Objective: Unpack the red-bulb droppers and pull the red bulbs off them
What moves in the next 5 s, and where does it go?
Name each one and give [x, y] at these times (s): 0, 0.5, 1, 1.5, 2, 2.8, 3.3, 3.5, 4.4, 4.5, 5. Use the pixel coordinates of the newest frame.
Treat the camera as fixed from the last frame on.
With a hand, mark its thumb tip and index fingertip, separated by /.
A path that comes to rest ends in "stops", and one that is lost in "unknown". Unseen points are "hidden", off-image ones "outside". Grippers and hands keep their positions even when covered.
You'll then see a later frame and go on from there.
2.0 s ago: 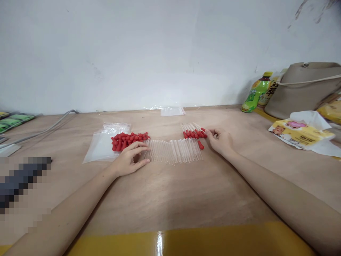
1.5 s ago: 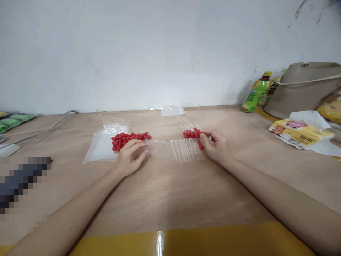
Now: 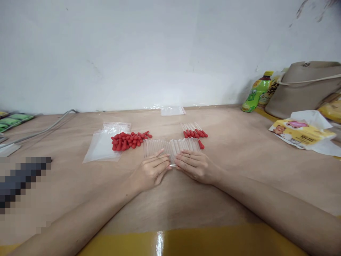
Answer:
red rubber bulb: hidden hidden [208, 137] [205, 142] stops
clear dropper tube: [173, 166] [164, 155] [146, 141] [149, 149] hidden hidden hidden hidden hidden hidden hidden
red rubber bulb: [205, 134] [205, 134] [205, 134] [205, 134] [205, 132] [180, 155] hidden hidden [184, 165] [186, 162] [211, 135]
clear dropper tube: [199, 127] [199, 127] [199, 127] [199, 127] [198, 127] [172, 155] [174, 162] [174, 165] [177, 164] [176, 162] [149, 139]
left hand: [168, 168]/[173, 167] [157, 160]/[163, 157] [143, 144]/[147, 141] [154, 154]/[152, 146] [151, 151]/[152, 147] [164, 158]/[171, 149] [171, 166]/[174, 162] [171, 168]/[173, 165] [170, 167]/[173, 163] [166, 165]/[171, 161] [146, 145]/[151, 136]
right hand: [181, 167]/[175, 164] [195, 159]/[185, 157] [206, 139]/[207, 138] [202, 139]/[202, 142] [200, 132]/[202, 131] [188, 154]/[184, 153] [177, 165]/[175, 160] [178, 168]/[175, 164] [185, 165]/[180, 163] [189, 161]/[184, 159] [207, 137]/[209, 135]

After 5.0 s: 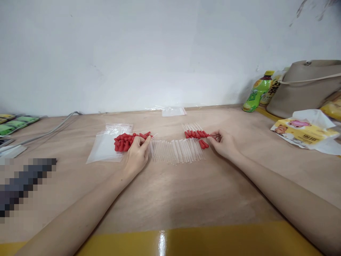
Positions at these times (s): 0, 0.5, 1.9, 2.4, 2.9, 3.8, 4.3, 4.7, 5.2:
red rubber bulb: [212, 135] [208, 142] hidden [209, 143] [209, 143] [209, 143] hidden hidden hidden
clear dropper tube: [151, 139] [152, 148] hidden hidden hidden hidden hidden hidden hidden
red rubber bulb: [206, 134] [206, 134] [205, 134] [180, 159] [193, 147] [211, 131] [208, 137] hidden hidden
clear dropper tube: [200, 127] [200, 127] [197, 129] [170, 159] [175, 164] [149, 141] [152, 148] hidden hidden
left hand: [147, 145]/[152, 136] [154, 150]/[156, 147] [154, 152]/[159, 141] [168, 161]/[171, 157] [171, 166]/[174, 165] [143, 145]/[148, 135] [151, 149]/[154, 147] [156, 153]/[155, 148] [154, 152]/[156, 148]
right hand: [208, 137]/[210, 136] [206, 139]/[206, 141] [203, 138]/[201, 136] [185, 162]/[181, 156] [179, 166]/[175, 165] [212, 133]/[208, 130] [207, 136]/[211, 137] [203, 140]/[207, 142] [204, 134]/[205, 135]

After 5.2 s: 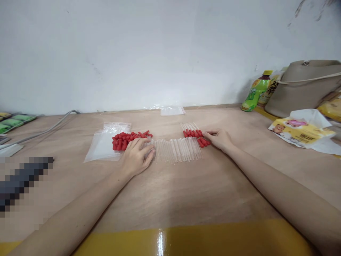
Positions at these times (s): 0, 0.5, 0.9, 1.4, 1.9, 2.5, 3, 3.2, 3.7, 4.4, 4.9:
red rubber bulb: [202, 133] [202, 131] [197, 132] [179, 157] hidden hidden [199, 140] [211, 130] [206, 137] hidden hidden
clear dropper tube: [197, 127] [196, 125] [189, 125] [169, 158] [173, 163] [173, 165] [156, 143] [148, 138] [152, 146] hidden hidden
left hand: [153, 151]/[154, 147] [153, 151]/[155, 148] [154, 151]/[158, 139] [167, 161]/[170, 156] [171, 166]/[173, 165] [168, 168]/[172, 166] [148, 149]/[152, 143] [143, 144]/[149, 135] [152, 149]/[155, 149] [159, 161]/[161, 149] [155, 156]/[157, 145]
right hand: [203, 133]/[203, 134] [204, 131]/[205, 133] [202, 135]/[202, 134] [183, 161]/[180, 156] [178, 166]/[175, 164] [184, 168]/[177, 167] [200, 145]/[198, 142] [210, 131]/[207, 130] [205, 134]/[209, 135] [202, 133]/[202, 135] [199, 132]/[202, 138]

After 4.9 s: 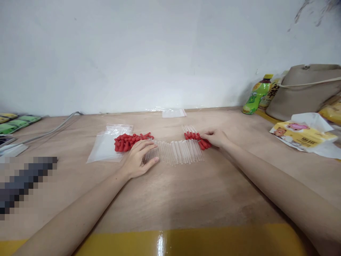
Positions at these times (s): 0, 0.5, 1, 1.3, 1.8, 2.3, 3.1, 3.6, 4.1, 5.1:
red rubber bulb: [200, 135] [204, 129] [182, 157] [181, 160] [186, 157] [191, 155] [207, 137] hidden hidden hidden
clear dropper tube: [195, 129] [197, 123] [172, 158] [172, 161] [173, 166] [162, 156] [153, 150] hidden hidden hidden
red rubber bulb: hidden hidden [197, 137] [197, 137] [197, 137] [197, 137] [197, 137] [197, 137] [197, 137] [200, 130]
left hand: [157, 158]/[159, 147] [157, 158]/[159, 146] [165, 162]/[171, 154] [169, 163]/[172, 159] [170, 167]/[173, 166] [158, 160]/[162, 159] [154, 151]/[157, 150] [160, 166]/[163, 149] [161, 164]/[162, 146] [155, 152]/[158, 143]
right hand: [200, 135]/[203, 141] [203, 128]/[203, 130] [189, 158]/[188, 159] [181, 163]/[179, 155] [181, 166]/[178, 165] [194, 155]/[191, 154] [205, 136]/[206, 136] [205, 135]/[205, 138] [200, 136]/[199, 135] [200, 130]/[200, 128]

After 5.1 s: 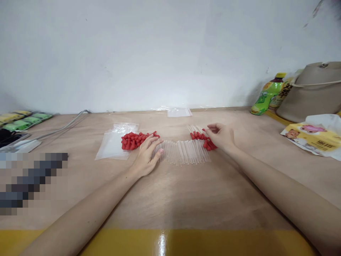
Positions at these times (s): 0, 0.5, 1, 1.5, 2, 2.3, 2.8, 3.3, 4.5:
red rubber bulb: [207, 130] [192, 147] [186, 162] hidden hidden hidden [209, 141] [219, 131] hidden
clear dropper tube: [198, 128] [178, 144] [179, 161] [180, 164] [180, 165] [182, 165] [166, 144] [156, 142] hidden
left hand: [161, 150]/[164, 142] [166, 154]/[171, 142] [175, 163]/[180, 159] [174, 166]/[178, 166] [172, 168]/[177, 166] [172, 167]/[178, 166] [157, 150]/[161, 148] [152, 146]/[157, 141] [166, 157]/[168, 150]
right hand: [206, 130]/[207, 128] [199, 149]/[196, 144] [185, 164]/[182, 160] [188, 166]/[183, 165] [191, 167]/[188, 166] [193, 167]/[189, 166] [211, 141]/[209, 139] [219, 134]/[217, 131] [215, 134]/[215, 136]

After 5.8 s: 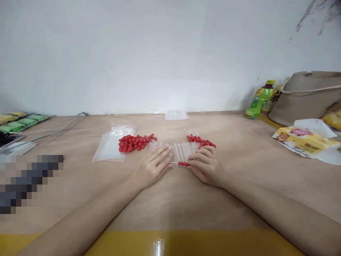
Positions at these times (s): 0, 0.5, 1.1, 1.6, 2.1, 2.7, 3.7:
red rubber bulb: [184, 164] hidden hidden [200, 151] [218, 133] [213, 142] [213, 142]
clear dropper tube: [174, 164] [177, 166] [176, 170] [164, 151] [156, 145] hidden hidden
left hand: [169, 165]/[174, 156] [174, 168]/[177, 164] [171, 173]/[174, 171] [157, 157]/[162, 155] [156, 146]/[158, 145] [160, 175]/[165, 149] [156, 156]/[163, 146]
right hand: [191, 166]/[188, 165] [181, 168]/[177, 163] [184, 173]/[178, 169] [201, 155]/[196, 151] [219, 135]/[218, 131] [211, 138]/[214, 137] [215, 135]/[212, 138]

